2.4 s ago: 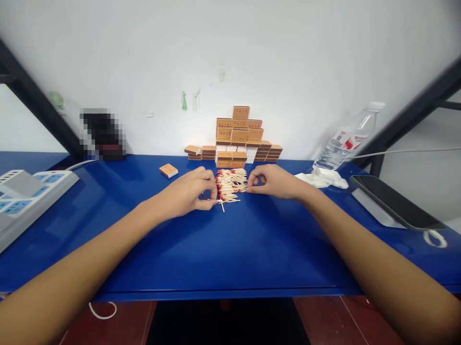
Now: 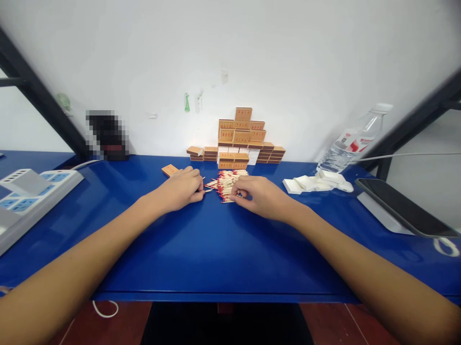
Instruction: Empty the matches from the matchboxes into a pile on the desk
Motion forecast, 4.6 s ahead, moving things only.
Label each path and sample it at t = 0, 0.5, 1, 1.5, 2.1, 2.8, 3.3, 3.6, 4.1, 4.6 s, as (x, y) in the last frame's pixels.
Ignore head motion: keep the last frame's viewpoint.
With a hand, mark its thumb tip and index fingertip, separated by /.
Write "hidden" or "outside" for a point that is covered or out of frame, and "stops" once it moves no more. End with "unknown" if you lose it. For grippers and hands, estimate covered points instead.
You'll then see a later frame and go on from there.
pile of red-tipped matches: (228, 185) (229, 185) (231, 187) (229, 186) (228, 184) (228, 185) (232, 180) (238, 181) (229, 186) (229, 185)
left hand: (203, 192)/(199, 195) (216, 196)/(211, 197) (222, 190)/(219, 187) (202, 195)/(198, 194) (202, 190)/(199, 191) (207, 184)/(205, 187) (236, 202)/(230, 203) (236, 195)/(233, 193) (203, 178)/(198, 179) (217, 182)/(212, 185)
right hand: (235, 197)/(236, 199) (240, 186)/(244, 190) (243, 185)/(245, 189) (241, 207)/(247, 209) (228, 205)/(233, 206) (237, 206)/(240, 206) (243, 192)/(244, 194) (249, 180)/(251, 182) (240, 200)/(243, 199) (241, 187)/(247, 190)

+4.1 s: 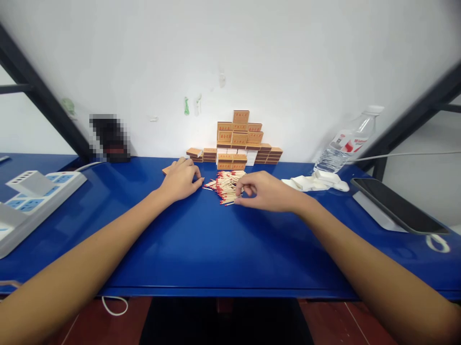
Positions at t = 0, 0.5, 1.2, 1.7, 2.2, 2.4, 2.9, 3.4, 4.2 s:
orange matchbox sleeve: (194, 151) (194, 151) (194, 151) (194, 151) (194, 151) (194, 151) (194, 151) (194, 151) (183, 150)
left hand: (203, 179)/(197, 180) (216, 182)/(211, 185) (202, 183)/(202, 185) (209, 188)/(208, 188) (208, 187)/(206, 187) (208, 188)/(206, 188) (229, 192)/(224, 194) (194, 162)/(191, 160) (191, 150)/(183, 145)
right hand: (238, 200)/(241, 199) (239, 187)/(245, 190) (232, 203)/(237, 203) (233, 196)/(237, 199) (233, 194)/(240, 197) (234, 193)/(240, 196) (238, 181)/(244, 185) (240, 178)/(247, 183) (244, 175)/(247, 181)

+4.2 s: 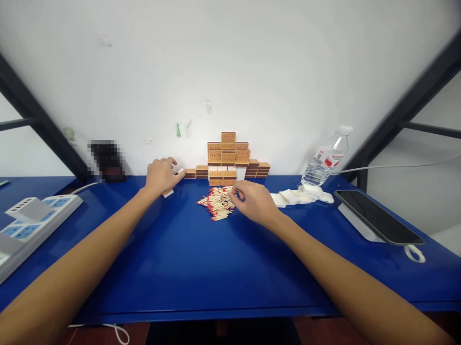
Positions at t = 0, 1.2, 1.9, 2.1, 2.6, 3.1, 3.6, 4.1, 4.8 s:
orange matchbox sleeve: (176, 169) (164, 189) (191, 195) (209, 196) (215, 198) (213, 196) (249, 167) (261, 161) (260, 162)
left hand: (184, 169)/(177, 164) (171, 197)/(165, 184) (199, 208)/(191, 197) (220, 206)/(215, 194) (215, 207)/(212, 192) (215, 208)/(212, 192) (209, 200)/(205, 187) (209, 202)/(204, 189) (211, 205)/(208, 191)
right hand: (233, 193)/(236, 198) (232, 194)/(237, 199) (222, 193)/(226, 195) (217, 192)/(222, 191) (219, 191)/(226, 193) (217, 193)/(220, 199) (256, 166)/(257, 171) (266, 159)/(272, 165) (255, 157)/(260, 161)

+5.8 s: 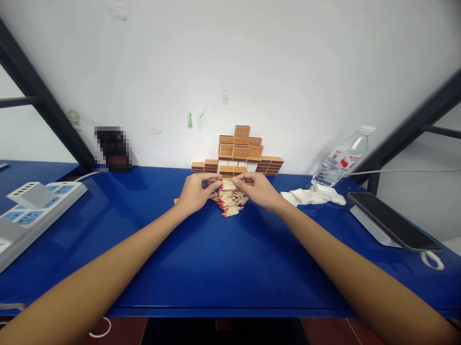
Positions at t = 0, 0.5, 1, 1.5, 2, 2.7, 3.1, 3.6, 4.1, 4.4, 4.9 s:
orange matchbox sleeve: (176, 201) (176, 201) (176, 201) (176, 201) (176, 201) (176, 201) (191, 196) (234, 195) (236, 207) (234, 191) (229, 187)
white matchbox tray: (228, 184) (227, 181) (228, 181) (228, 180) (231, 176) (302, 188) (285, 190) stops
left hand: (222, 182)/(223, 177) (221, 184)/(223, 179) (220, 185)/(222, 179) (219, 182)/(222, 178) (219, 180)/(222, 172) (188, 192)/(179, 190) (188, 203)/(187, 198) (232, 211)/(232, 186) (237, 215)/(239, 197) (230, 202)/(228, 188) (227, 197)/(224, 184)
right hand: (230, 179)/(232, 186) (231, 183)/(232, 186) (233, 184)/(233, 182) (234, 183)/(231, 180) (240, 177)/(238, 176) (294, 186)/(294, 188) (282, 172)/(281, 175) (230, 189)/(231, 187) (224, 198)/(226, 188) (230, 188)/(232, 188) (232, 184)/(229, 194)

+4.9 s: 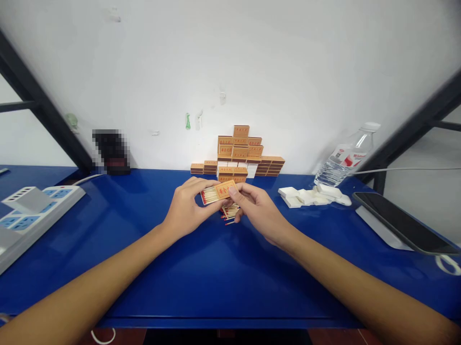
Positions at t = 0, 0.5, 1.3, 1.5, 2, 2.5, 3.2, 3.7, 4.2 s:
orange matchbox sleeve: (225, 190) (254, 171) (268, 155) stops
white matchbox tray: (210, 196) (212, 190) (212, 188) (213, 189) (218, 195) (225, 188) (225, 181) stops
left hand: (225, 199)/(223, 185) (222, 196)/(217, 184) (222, 199)/(215, 185) (223, 200)/(215, 186) (226, 207)/(219, 186) (220, 187)/(222, 183) stops
right hand: (230, 186)/(227, 196) (255, 166)/(260, 174) (273, 153)/(275, 160) (271, 155)/(270, 158) (244, 172)/(243, 181) (228, 179)/(236, 194) (229, 179)/(229, 185) (230, 181)/(229, 183) (233, 183)/(230, 183)

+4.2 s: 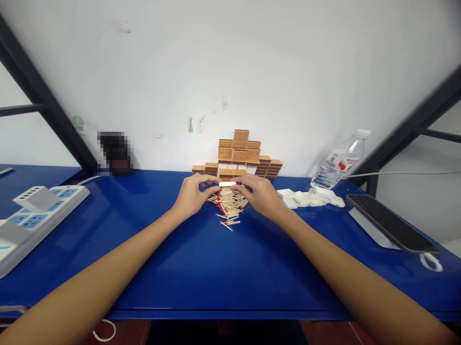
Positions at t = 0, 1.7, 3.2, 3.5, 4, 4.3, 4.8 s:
orange matchbox sleeve: (198, 168) (198, 168) (225, 189) (236, 186) (285, 158) (279, 157) (275, 157)
white matchbox tray: (227, 184) (278, 185) stops
white matchbox tray: hidden hidden (210, 193) (218, 190) (218, 190) (221, 194) (220, 193)
left hand: (220, 187)/(221, 182) (192, 176)/(192, 169) (226, 197)/(221, 184) (226, 197)/(221, 184) (223, 197)/(218, 184) (227, 203)/(223, 188) (226, 202)/(222, 186)

